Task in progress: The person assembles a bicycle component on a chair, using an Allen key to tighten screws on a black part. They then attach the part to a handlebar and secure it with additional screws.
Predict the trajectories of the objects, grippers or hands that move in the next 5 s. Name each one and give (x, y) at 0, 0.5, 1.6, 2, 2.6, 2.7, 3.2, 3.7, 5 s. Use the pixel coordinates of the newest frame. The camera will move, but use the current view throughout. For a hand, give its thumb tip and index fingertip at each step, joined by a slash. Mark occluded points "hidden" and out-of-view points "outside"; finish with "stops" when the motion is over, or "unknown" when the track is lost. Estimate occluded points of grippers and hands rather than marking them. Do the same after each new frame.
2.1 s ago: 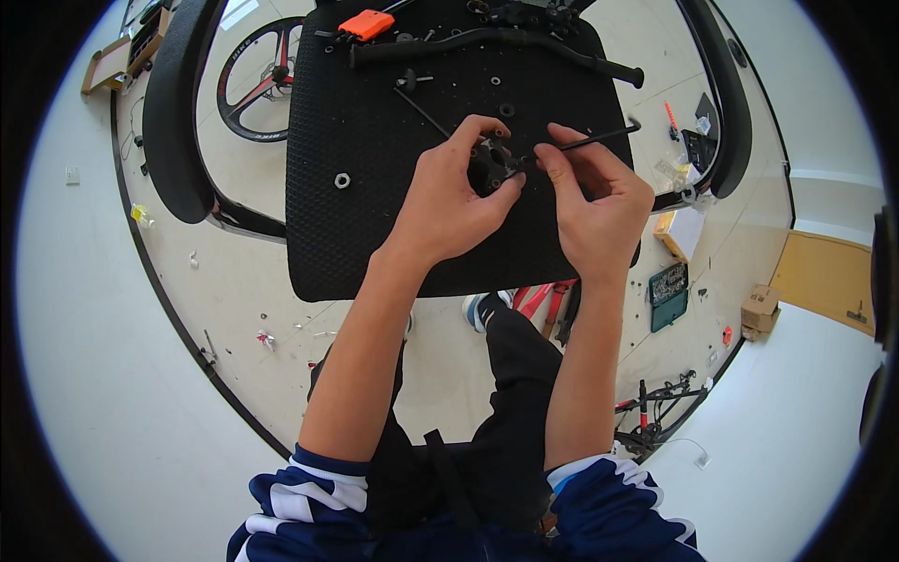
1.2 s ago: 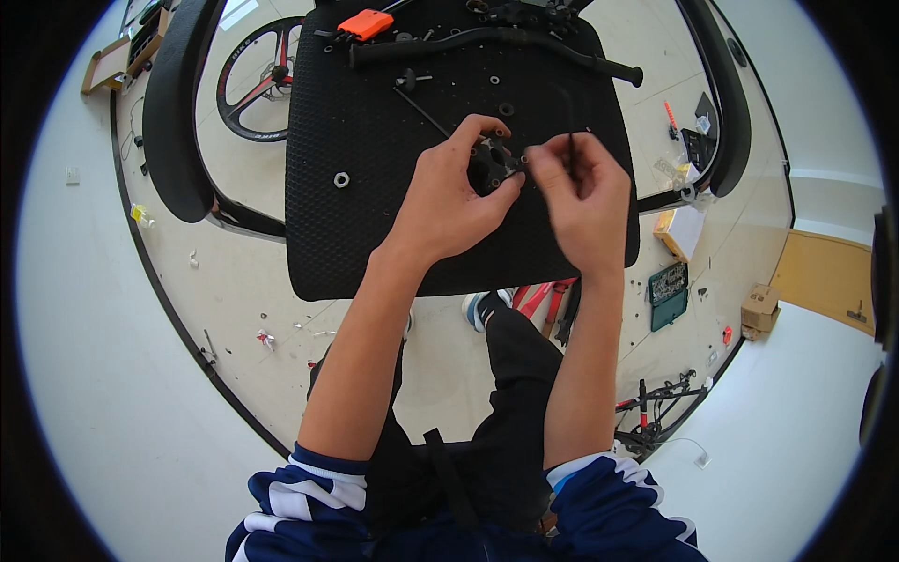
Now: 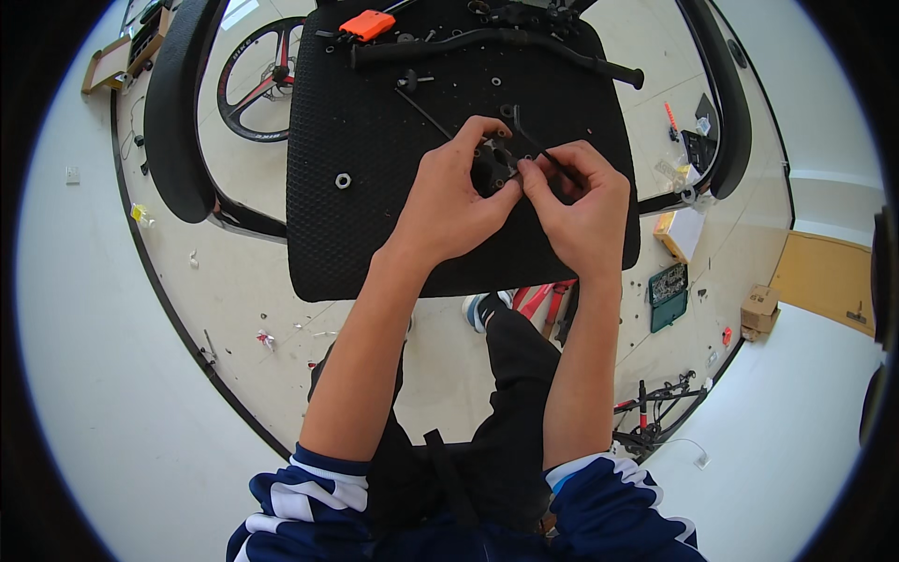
black bicycle stem: (492, 166) (487, 164) (499, 177) (519, 182) (492, 147) (497, 160) (529, 163) (509, 161) (515, 163)
black Allen key: (542, 150) (539, 143) (529, 163) (536, 155) (579, 152) (584, 138) (577, 144) (585, 152) (609, 153)
small stem bolt: (518, 166) hidden hidden (517, 208) (517, 208) (517, 208) hidden hidden hidden
left hand: (516, 178)/(505, 138) (513, 178)/(498, 137) (526, 199)/(503, 121) (505, 191)/(500, 186) (477, 129)/(495, 142) (482, 139)/(500, 154) (509, 143)/(531, 172) (501, 146)/(503, 145) (505, 147)/(499, 147)
right hand: (526, 168)/(538, 162) (517, 164)/(530, 151) (533, 167)/(534, 159) (545, 179)/(540, 162) (543, 168)/(551, 155) (530, 175)/(539, 142) (519, 189)/(526, 150) (538, 173)/(543, 164) (604, 144)/(568, 154)

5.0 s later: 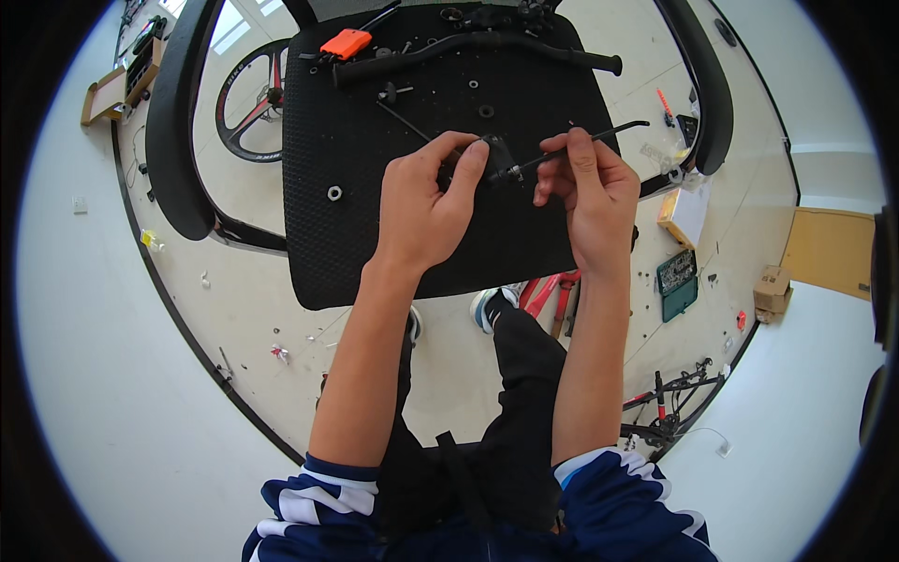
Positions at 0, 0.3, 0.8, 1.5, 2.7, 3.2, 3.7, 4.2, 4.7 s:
black bicycle stem: (493, 160) (496, 159) (485, 160) (499, 167) (491, 172) (487, 168) (483, 170) (470, 177) (468, 167)
black Allen key: (584, 140) (580, 132) (556, 142) (563, 123) (565, 132) (558, 133) (565, 148) (559, 139) (524, 136)
small stem bolt: (514, 171) (518, 170) (516, 169) (513, 169) (507, 173) (503, 169) (501, 170) (492, 177) hidden
left hand: (480, 146)/(478, 147) (490, 156)/(491, 140) (497, 183)/(500, 137) (512, 180)/(500, 134) (501, 187)/(488, 144) (498, 185)/(485, 141) (490, 185)/(480, 144) (499, 189)/(481, 152) (479, 183)/(468, 131)
right hand: (578, 131)/(545, 146) (551, 135)/(540, 126) (519, 165)/(512, 141) (548, 124)/(549, 123) (528, 136)/(539, 118) (544, 122)/(540, 98) (526, 151)/(519, 151) (533, 146)/(516, 143) (487, 167)/(494, 171)

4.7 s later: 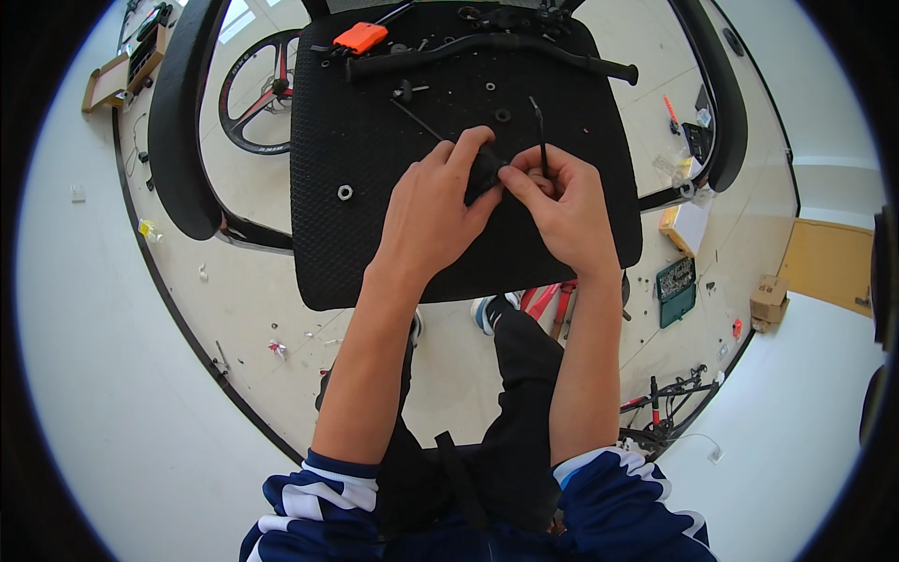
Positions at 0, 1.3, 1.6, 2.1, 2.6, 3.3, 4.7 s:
black bicycle stem: (483, 171) (477, 190) (475, 188) (474, 184) (473, 186) (449, 167) (465, 219)
black Allen key: (542, 143) (539, 158) (542, 155) (543, 147) (529, 153) (546, 141) (561, 150)
small stem bolt: hidden hidden hidden hidden hidden (487, 170) (507, 189)
left hand: (494, 188)/(485, 135) (506, 214)/(481, 196) (503, 211)/(483, 189) (501, 204)/(476, 188) (497, 206)/(476, 187) (467, 187)/(454, 137) (490, 165)/(497, 190)
right hand: (504, 173)/(510, 176) (511, 181)/(512, 186) (517, 182)/(517, 185) (510, 179)/(516, 178) (503, 177)/(508, 181) (508, 158)/(511, 174) (562, 128)/(540, 153)

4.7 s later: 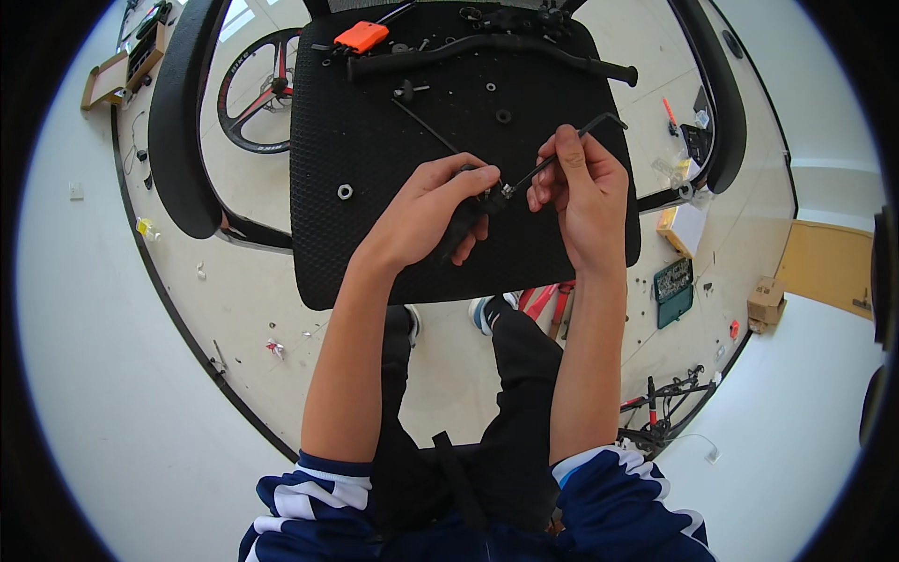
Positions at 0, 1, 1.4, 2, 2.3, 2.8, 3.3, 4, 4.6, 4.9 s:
black bicycle stem: (465, 219) (465, 216) (466, 201) (456, 205) (476, 205) (457, 199) (465, 191) (465, 193) (458, 181) (460, 181)
black Allen key: (560, 152) (555, 135) (549, 139) (536, 150) (550, 142) (551, 151) (553, 149) (562, 158) (534, 153) (529, 154)
small stem bolt: (507, 190) (504, 180) (495, 188) (500, 205) (521, 203) (501, 194) (507, 194) (509, 195) (496, 184) (496, 182)
left hand: (490, 166)/(497, 191) (488, 159)/(491, 181) (482, 170)/(477, 181) (485, 191)/(479, 193) (505, 192)/(494, 199) (481, 194)/(472, 194) (497, 180)/(482, 185) (497, 185)/(481, 186) (487, 175)/(466, 168) (486, 175)/(464, 165)
right hand: (562, 129)/(540, 154) (542, 137)/(529, 120) (521, 141)/(512, 136) (527, 144)/(512, 119) (527, 143)/(512, 152) (513, 168)/(517, 129) (536, 138)/(522, 117) (544, 158)/(539, 116) (494, 168)/(505, 192) (499, 176)/(502, 189)

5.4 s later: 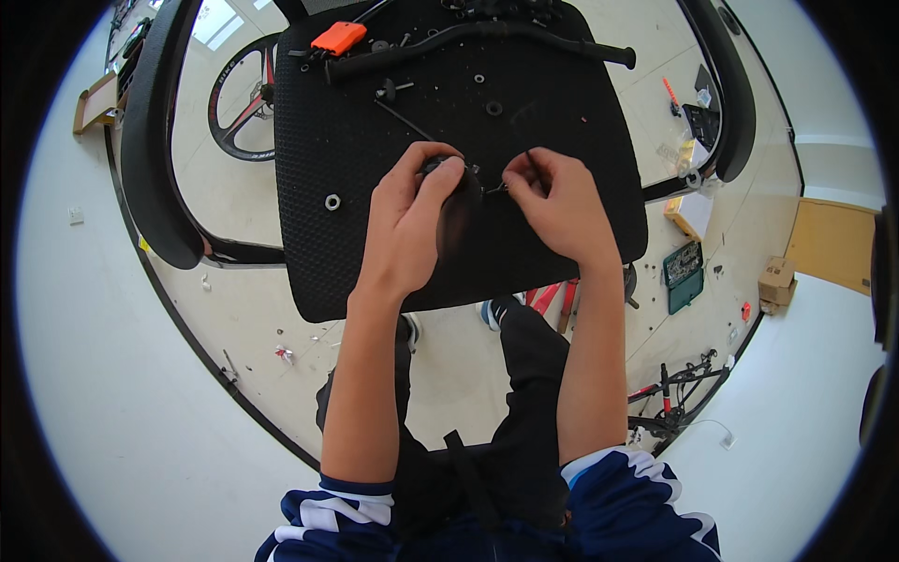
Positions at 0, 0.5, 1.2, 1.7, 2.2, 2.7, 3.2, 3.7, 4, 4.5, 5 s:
black bicycle stem: (455, 208) (446, 226) (454, 229) (460, 223) stops
black Allen key: (534, 159) (542, 140) (543, 141) (542, 134) (546, 139) (553, 150) (553, 152) (556, 144) (554, 144) (544, 132) (550, 138)
small stem bolt: hidden (488, 178) (501, 199) (497, 190) (497, 190) (498, 189) (497, 192) (497, 188) stops
left hand: (450, 159)/(460, 164) (434, 158)/(481, 183) (449, 166)/(484, 190) (462, 167)/(485, 186) (465, 171)/(482, 186) stops
right hand: (509, 175)/(508, 178) (548, 127)/(523, 134) (541, 137)/(524, 148) (527, 150)/(525, 134) (532, 140)/(520, 118) (508, 159)/(515, 148) (521, 160)/(528, 103) (516, 145)/(522, 148) (514, 147)/(525, 140) (533, 132)/(514, 112) (515, 144)/(522, 137)

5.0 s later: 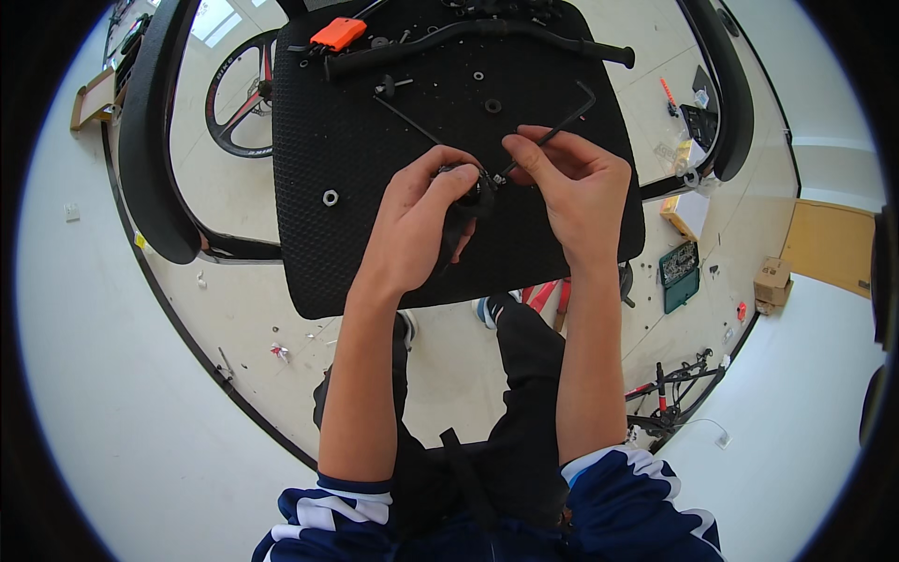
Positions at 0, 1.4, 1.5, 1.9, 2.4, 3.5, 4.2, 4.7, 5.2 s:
black bicycle stem: (462, 216) (462, 217) (463, 216) (460, 190) (453, 191) (466, 190) (447, 210) (447, 200) (431, 157)
black Allen key: (549, 135) (557, 144) (558, 144) (552, 142) (560, 153) (514, 140) (543, 108) (517, 125) (503, 121)
left hand: (467, 167)/(483, 177) (469, 171)/(482, 179) (468, 171)/(482, 179) (486, 191)/(470, 174) (483, 199)/(472, 172) (494, 196)/(473, 164) (439, 142)/(484, 200) (442, 141)/(466, 187) (387, 114)/(433, 110)
right hand: (514, 141)/(521, 134) (527, 153)/(520, 110) (529, 151)/(521, 109) (502, 156)/(507, 163) (510, 170)/(503, 166) (484, 153)/(490, 160) (517, 150)/(504, 112) (504, 138)/(493, 152) (484, 149)/(484, 139)

